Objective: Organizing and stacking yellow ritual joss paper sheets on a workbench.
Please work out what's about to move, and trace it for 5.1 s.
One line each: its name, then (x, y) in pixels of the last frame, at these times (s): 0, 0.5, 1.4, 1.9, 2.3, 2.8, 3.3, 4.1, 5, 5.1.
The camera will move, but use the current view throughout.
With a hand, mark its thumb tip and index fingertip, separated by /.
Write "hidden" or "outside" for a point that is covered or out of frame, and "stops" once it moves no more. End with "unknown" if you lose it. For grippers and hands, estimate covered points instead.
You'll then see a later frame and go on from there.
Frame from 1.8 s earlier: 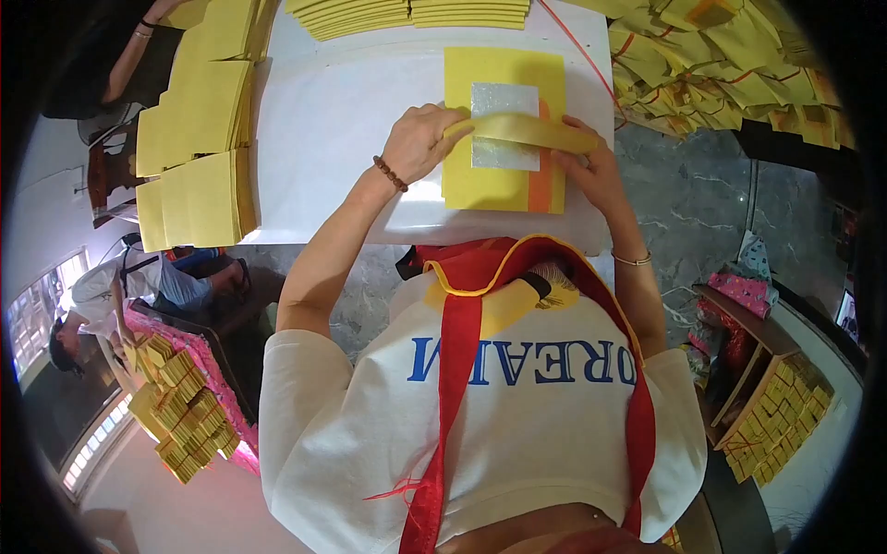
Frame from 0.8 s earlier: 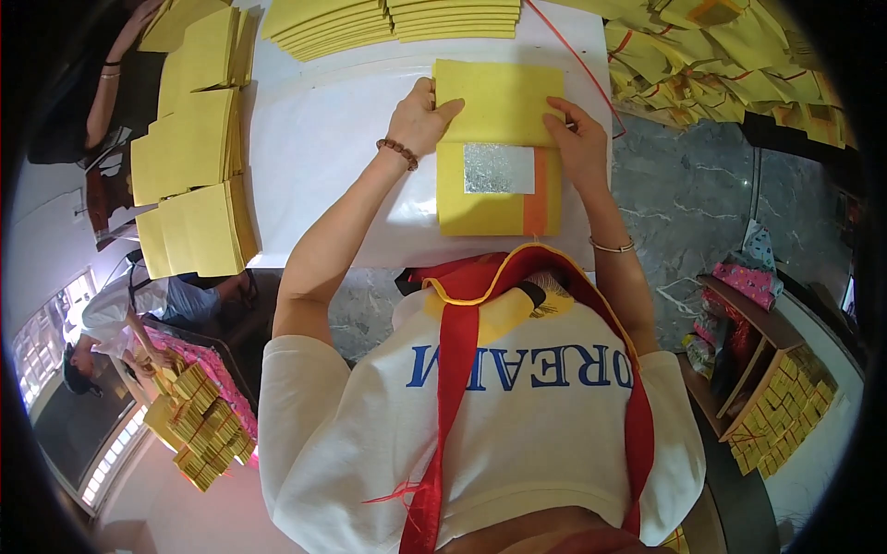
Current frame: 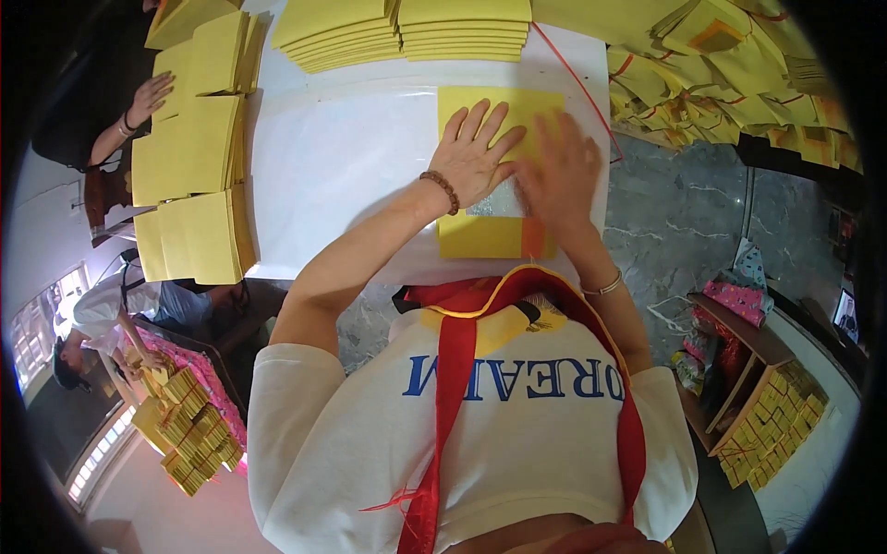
stack of yellow joss paper with silver foil: (496, 208) (496, 208) (496, 208) (496, 208) (496, 208) (495, 185) (494, 170) (496, 167) (501, 177) (501, 175)
small bundle of yellow joss sheets: (502, 138) (498, 139) (463, 4) (466, 4) outside outside outside outside hidden hidden
left hand: (509, 168)/(513, 133) (490, 171)/(494, 121) (457, 25)/(469, 3) (464, 40)/(472, 1) (459, 33)/outside (462, 184)/(430, 141) (463, 178)/(439, 141) (468, 173)/(443, 137) (479, 240)/(483, 198) (486, 256)/(499, 215)
right hand: (536, 151)/(555, 116) (494, 176)/(502, 131) (590, 172)/(596, 149) (574, 174)/(573, 158) (566, 172)/(568, 156) (575, 179)/(580, 158) (549, 180)/(554, 153) (548, 183)/(551, 159) (557, 195)/(556, 171) (549, 199)/(546, 179)

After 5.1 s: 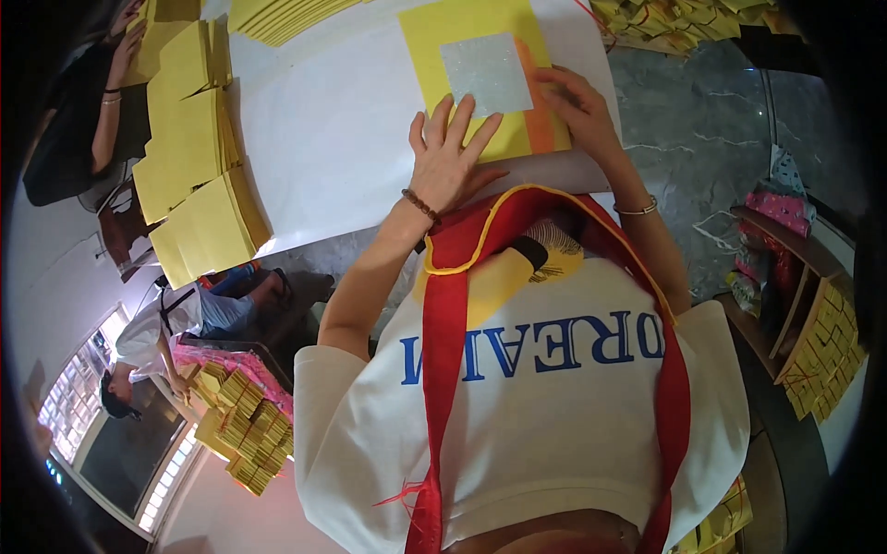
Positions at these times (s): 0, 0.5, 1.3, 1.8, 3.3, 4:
small bundle of yellow joss sheets: hidden (500, 125) (508, 119) (508, 107) (482, 75) (489, 71)
left hand: (498, 169)/(497, 120) (491, 153)/(489, 140) (480, 128)/(478, 128) (481, 128)/(476, 120) (439, 103)/(442, 94) (454, 76)/(410, 39)
right hand: (548, 94)/(538, 74) (545, 91)/(534, 68) (549, 80)/(536, 69) (539, 107)/(533, 88) (527, 79)/(530, 49) (527, 78)/(530, 52)

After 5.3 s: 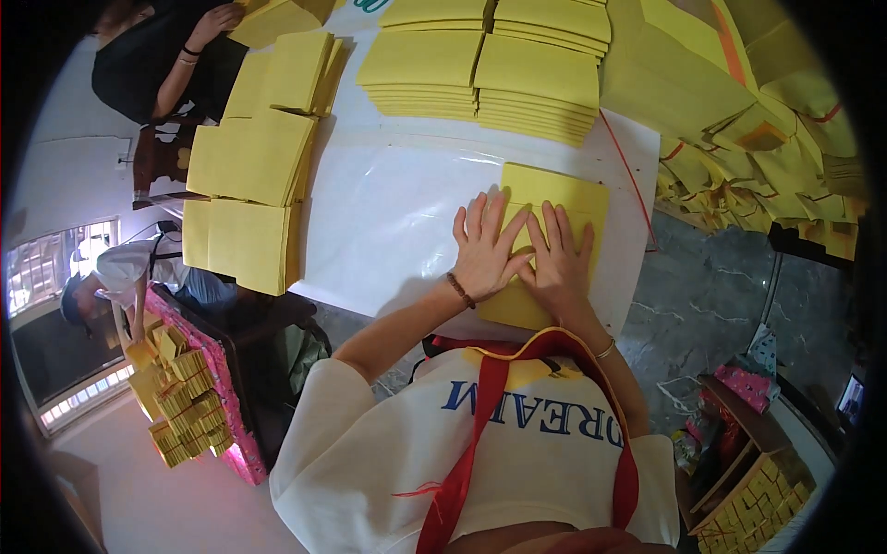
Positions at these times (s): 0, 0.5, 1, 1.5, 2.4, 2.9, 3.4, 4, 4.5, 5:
small bundle of yellow joss sheets: (534, 247) (537, 248) (530, 86) (545, 64) (542, 69) (545, 68) (544, 65) (545, 66) (541, 70) (544, 86)
left hand: (525, 256)/(518, 211) (521, 278)/(541, 249) (476, 120)/(504, 79) (503, 76)/(533, 57) (527, 90)/(539, 69) (538, 108)/(545, 71) (521, 101)/(542, 69) (531, 114)/(550, 73) (537, 126)/(566, 84) (521, 223)/(541, 196)
right hand: (520, 258)/(533, 217) (589, 226)/(593, 198) (615, 238)/(617, 225) (606, 241)/(606, 231) (601, 238)/(601, 229) stops

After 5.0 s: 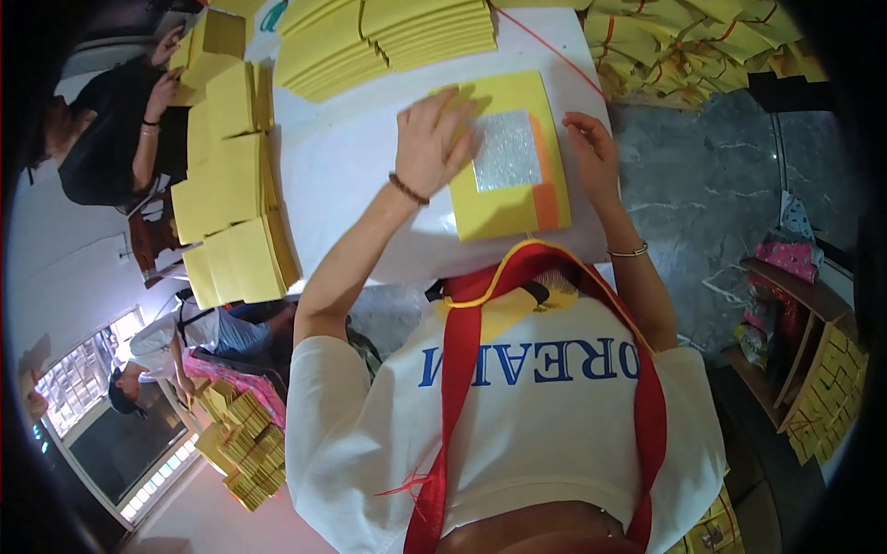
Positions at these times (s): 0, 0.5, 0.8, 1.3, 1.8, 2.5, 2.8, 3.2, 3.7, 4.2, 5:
small bundle of yellow joss sheets: hidden hidden (520, 194) (521, 193) (520, 179) (522, 190) (527, 190) (522, 174) (512, 184) (511, 171) (505, 143)
left hand: (466, 136)/(470, 102) (501, 237)/(515, 213) (505, 224)/(504, 212) (500, 206)/(497, 203) (490, 189)/(488, 191) (507, 237)/(520, 210) (506, 234)/(517, 208) (494, 202)/(496, 195) (463, 199)/(450, 161) (470, 187)/(478, 162) (469, 160)/(462, 160)
right hand: (569, 131)/(565, 119) (559, 161)/(555, 147) (558, 164)/(553, 153) (563, 156)/(553, 148) (566, 165)/(559, 150) (565, 158)/(554, 148) (568, 155)/(553, 147) (559, 174)/(553, 153) (551, 175)/(552, 152) (555, 184)/(555, 151) (542, 157)/(551, 126)

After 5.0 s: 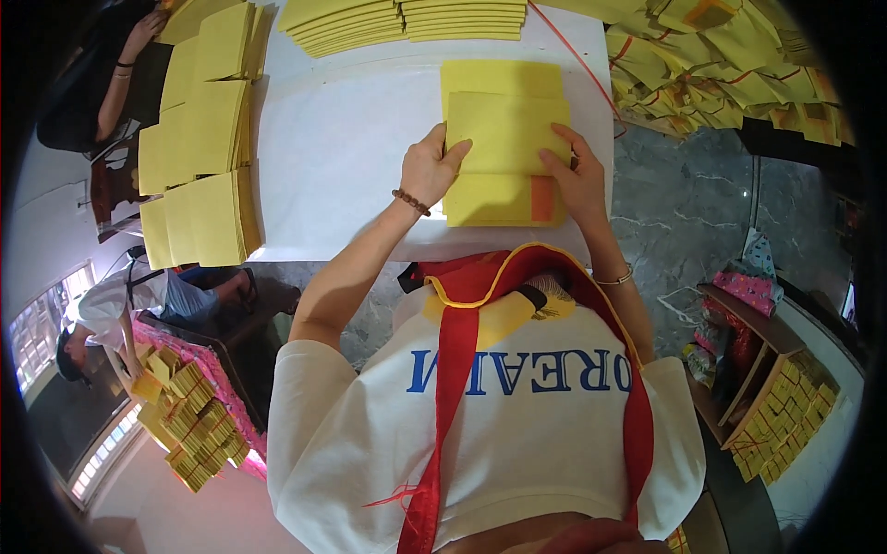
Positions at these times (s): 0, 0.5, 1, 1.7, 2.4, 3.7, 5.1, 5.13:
stack of yellow joss paper with silver foil: (504, 194) (504, 194) (504, 194) (504, 194) (504, 194) (504, 194) (502, 140) (503, 141)
small bundle of yellow joss sheets: (507, 133) (504, 132) (504, 134) (503, 128) (503, 131) outside outside outside
left hand: (467, 143)/(457, 141) (469, 137)/(450, 124) (527, 160)/(531, 126) (486, 144)/(475, 100) (497, 156)/(515, 122) (452, 7)/outside (456, 152)/(429, 121) (455, 156)/(428, 126)
right hand: (543, 154)/(556, 126) (543, 149)/(551, 128) (541, 148)/(550, 128) (485, 151)/(498, 110) (551, 119)/(560, 81) (622, 142)/(613, 130) (583, 144)/(581, 128) (578, 146)/(576, 131)

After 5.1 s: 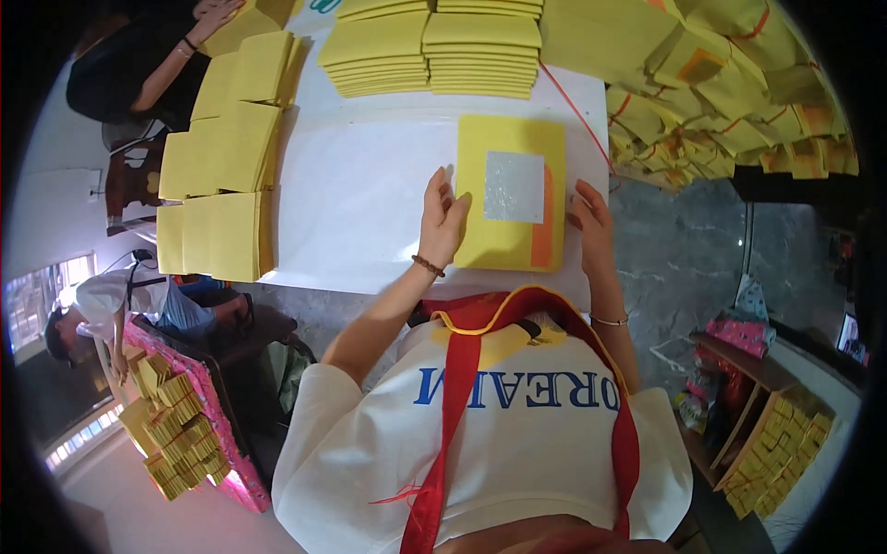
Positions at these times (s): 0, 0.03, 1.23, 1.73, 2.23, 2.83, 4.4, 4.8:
small bundle of yellow joss sheets: hidden hidden (534, 191) (513, 189) (511, 190) (511, 193) (521, 233) (521, 225)
left hand: (467, 200)/(445, 168) (466, 203)/(443, 173) (490, 239)/(472, 193) (483, 241)/(479, 204) (486, 240)/(472, 195) (490, 259)/(500, 228) (501, 237)/(499, 234) (497, 225)/(492, 229)
right hand: (582, 197)/(581, 183) (577, 200)/(576, 185) (573, 235)/(574, 215) (557, 214)/(556, 193) (554, 207)/(563, 184) (562, 216)/(565, 197) (562, 216)/(555, 205) (552, 232)/(556, 211)

